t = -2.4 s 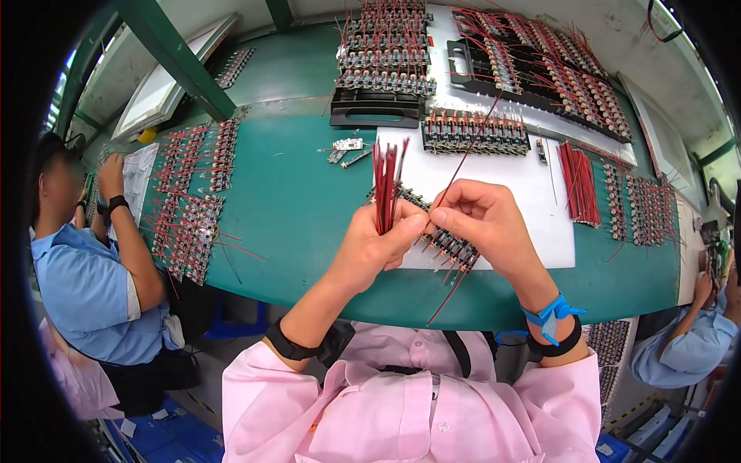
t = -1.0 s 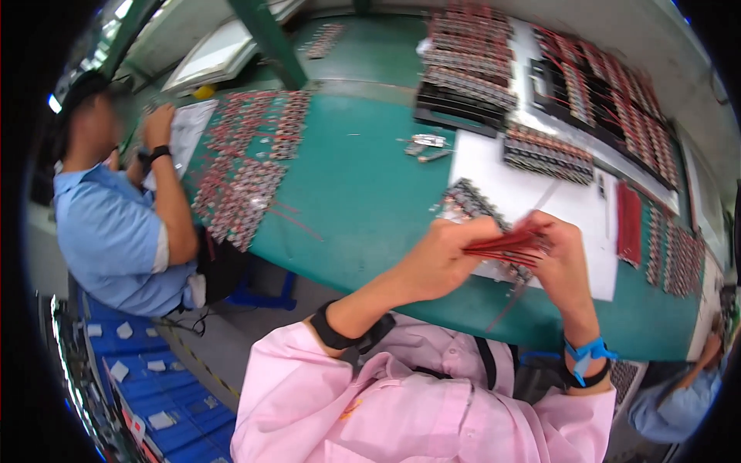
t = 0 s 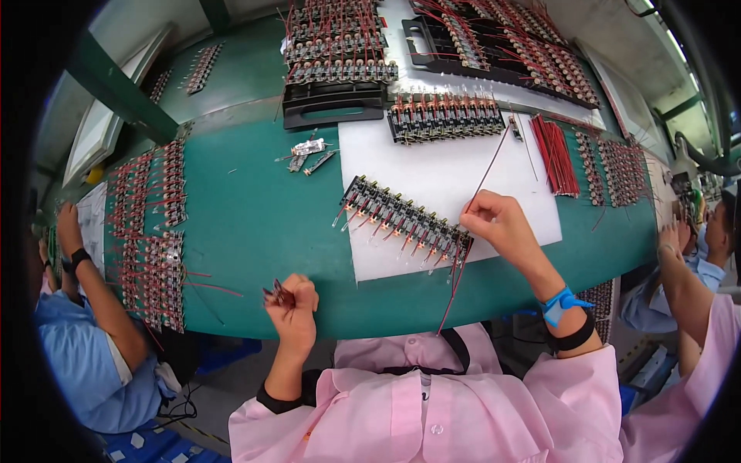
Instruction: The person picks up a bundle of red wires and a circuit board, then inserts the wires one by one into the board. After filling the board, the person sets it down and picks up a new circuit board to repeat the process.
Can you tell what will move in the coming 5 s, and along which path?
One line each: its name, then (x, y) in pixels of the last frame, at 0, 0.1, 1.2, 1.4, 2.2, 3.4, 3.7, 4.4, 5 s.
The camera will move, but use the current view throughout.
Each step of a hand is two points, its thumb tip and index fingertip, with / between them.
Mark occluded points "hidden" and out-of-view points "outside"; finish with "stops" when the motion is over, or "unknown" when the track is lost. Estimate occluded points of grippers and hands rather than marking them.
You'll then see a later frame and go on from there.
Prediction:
bundle of red wires: (281, 297) (288, 314) (207, 58) (212, 54) (216, 47) (206, 157) (220, 166) (203, 62) (217, 53)
circuit board strip: (204, 67) (204, 67) (204, 67) (204, 67) (230, 46) (227, 158) (233, 161) stops
circuit board strip: (160, 86) (160, 86) (160, 86) (160, 86) (160, 86) (160, 86) (160, 86) (160, 86) (221, 42)
single red wire: (489, 166) (485, 171) (491, 170) (515, 183) (511, 196) (534, 236) (530, 242) (546, 273) (542, 275)
left hand: (305, 279)/(304, 303) (307, 288)/(303, 308) (195, 87)/(186, 93) (211, 71)/(203, 70) (213, 67)/(206, 68) (207, 181)/(203, 186) (217, 187)/(206, 192) (197, 77)/(190, 78) (209, 71)/(202, 71)
right hand: (465, 220)/(470, 222) (462, 221)/(467, 223) (465, 213)/(470, 214) (478, 221)/(482, 222) (477, 225)/(478, 223) (495, 265)/(496, 265) (492, 262)/(494, 263) (501, 270)/(504, 272) (503, 273)/(505, 273)

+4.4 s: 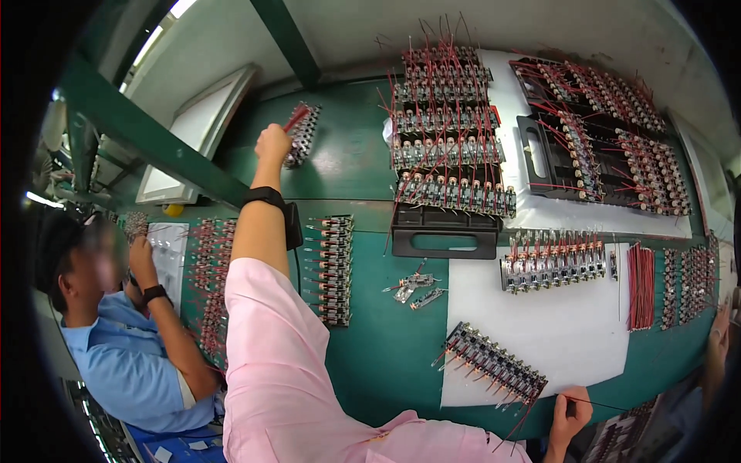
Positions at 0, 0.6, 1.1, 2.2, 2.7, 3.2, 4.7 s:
bundle of red wires: (294, 119) (309, 112) (273, 115) (303, 246) (391, 451) (380, 432) hidden
circuit board strip: (303, 135) (318, 127) (279, 150) (327, 269) (342, 285) stops
single red wire: (597, 404) (594, 406) (599, 389) (599, 386) (596, 333) (580, 335) (565, 343)
left hand: (288, 136)/(281, 134) (302, 132)/(294, 129) (268, 151)/(254, 148) (301, 267)/(293, 267) (420, 420)/(406, 429) (410, 417)/(398, 419) unknown
right hand: (562, 395)/(564, 396) (563, 397)/(565, 397) (562, 388)/(562, 389) (560, 394)/(561, 395) (553, 372)/(554, 369) (543, 363)/(543, 362) (539, 360)/(540, 359)

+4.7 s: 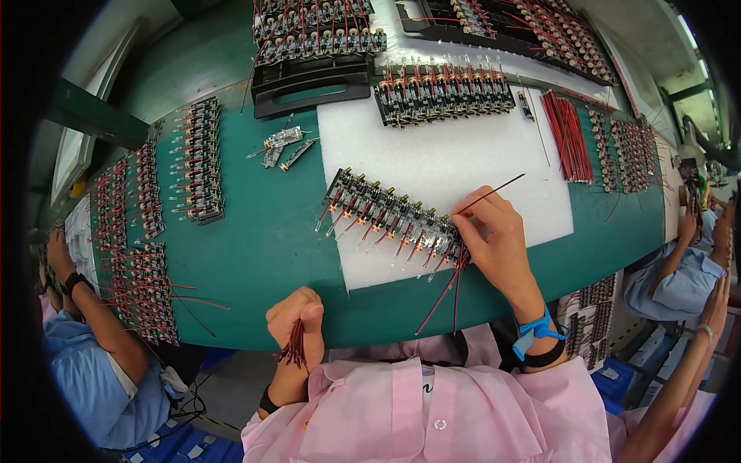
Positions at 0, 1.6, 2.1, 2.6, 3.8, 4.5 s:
bundle of red wires: hidden (291, 345) (291, 345) (292, 345) (344, 200) (311, 184)
single red wire: (490, 193) (498, 184) (493, 184) (451, 282) (426, 304) (426, 304)
right hand: (462, 218)/(463, 215) (463, 219)/(463, 216) (462, 219)/(463, 217) (461, 223)/(464, 218) (408, 224)/(412, 219) (422, 216)/(428, 215)

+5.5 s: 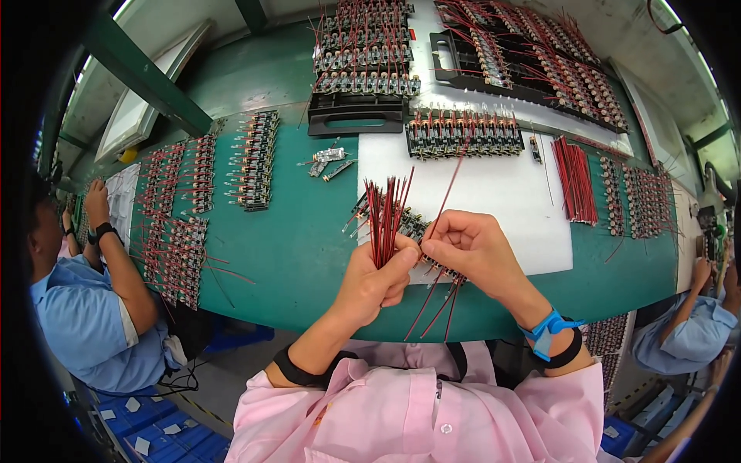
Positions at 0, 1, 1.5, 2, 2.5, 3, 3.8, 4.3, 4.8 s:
bundle of red wires: (384, 226) (355, 235) (248, 257) (275, 275) (349, 315) (346, 313) (296, 239) (315, 233) (339, 225)
single red wire: (449, 189) (426, 182) (464, 185) (481, 185) (481, 189) (480, 189) (447, 251) (438, 274) (426, 299)
left hand: (415, 251)/(417, 255) (380, 243)/(382, 242) (286, 236)/(285, 263) (309, 255)/(309, 284) (364, 283)/(351, 299) (363, 282)/(346, 299) (325, 248)/(338, 263) (325, 230)/(346, 243) (356, 217)/(395, 202)
right hand: (426, 248)/(430, 249) (401, 247)/(414, 251) (454, 223)/(457, 223) (459, 221)/(462, 222) (454, 234)/(458, 234) (454, 232)/(458, 232) (457, 247)/(450, 237) (472, 246)/(458, 233) (386, 247)/(393, 245)

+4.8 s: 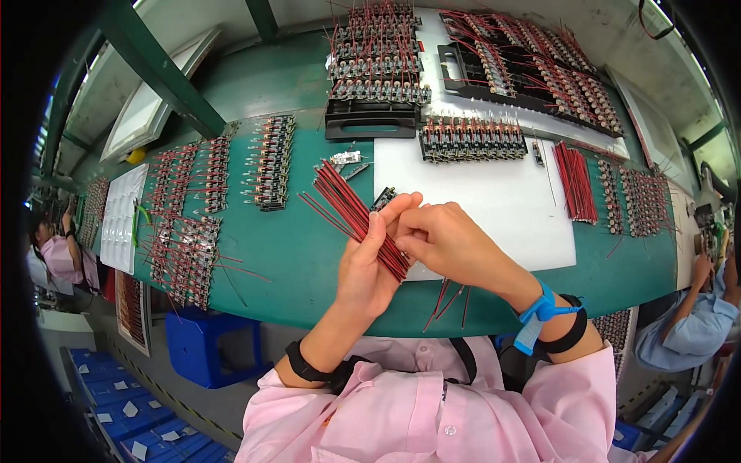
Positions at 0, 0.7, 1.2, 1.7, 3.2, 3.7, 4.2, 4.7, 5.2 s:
bundle of red wires: (359, 220) (363, 222) (360, 228) (374, 240) (297, 278) (294, 278) (303, 274) (310, 271) (289, 225)
single red wire: hidden (421, 183) (419, 192) (429, 196) (478, 180) (478, 188) (475, 185) (463, 205) (452, 254)
left hand: (376, 211)/(411, 199) (395, 233)/(406, 247) (398, 245)/(396, 250) (403, 254)/(400, 255) (321, 265)/(321, 287) (320, 265)/(320, 287) unknown
right hand: (403, 242)/(410, 241) (416, 224)/(421, 232) (411, 243)/(419, 247) (411, 248)/(417, 251) (457, 223)/(464, 224) (457, 225)/(460, 223) (457, 224)/(458, 221) (456, 231)/(457, 227) (463, 230)/(459, 227)

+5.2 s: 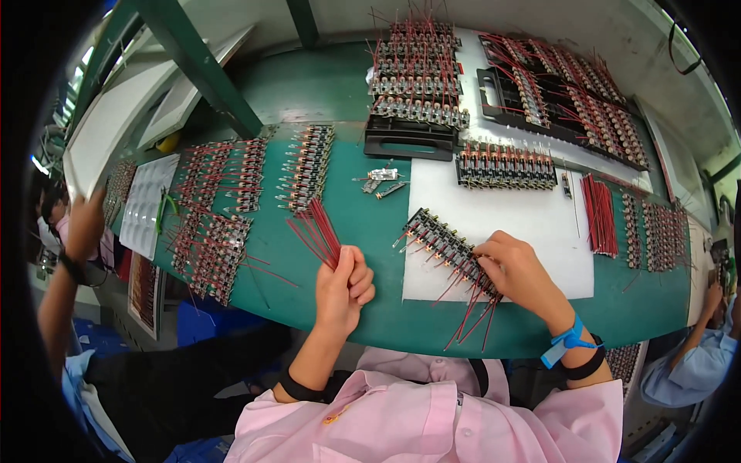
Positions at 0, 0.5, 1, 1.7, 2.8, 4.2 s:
bundle of red wires: (321, 235) (372, 228) (375, 230) (320, 269) (389, 254) (448, 269)
single red wire: hidden hidden (392, 232) (476, 217) (444, 212) (469, 226)
left hand: (347, 248)/(357, 265) (387, 221)/(418, 216) (393, 223)/(422, 218) (338, 257)/(350, 279) (419, 263)/(417, 263) (423, 283)/(428, 269)
right hand: (488, 255)/(485, 252) (418, 244)/(417, 242) (422, 244)/(424, 245) (473, 233)/(477, 239) (432, 256)/(438, 258) (448, 269)/(450, 264)

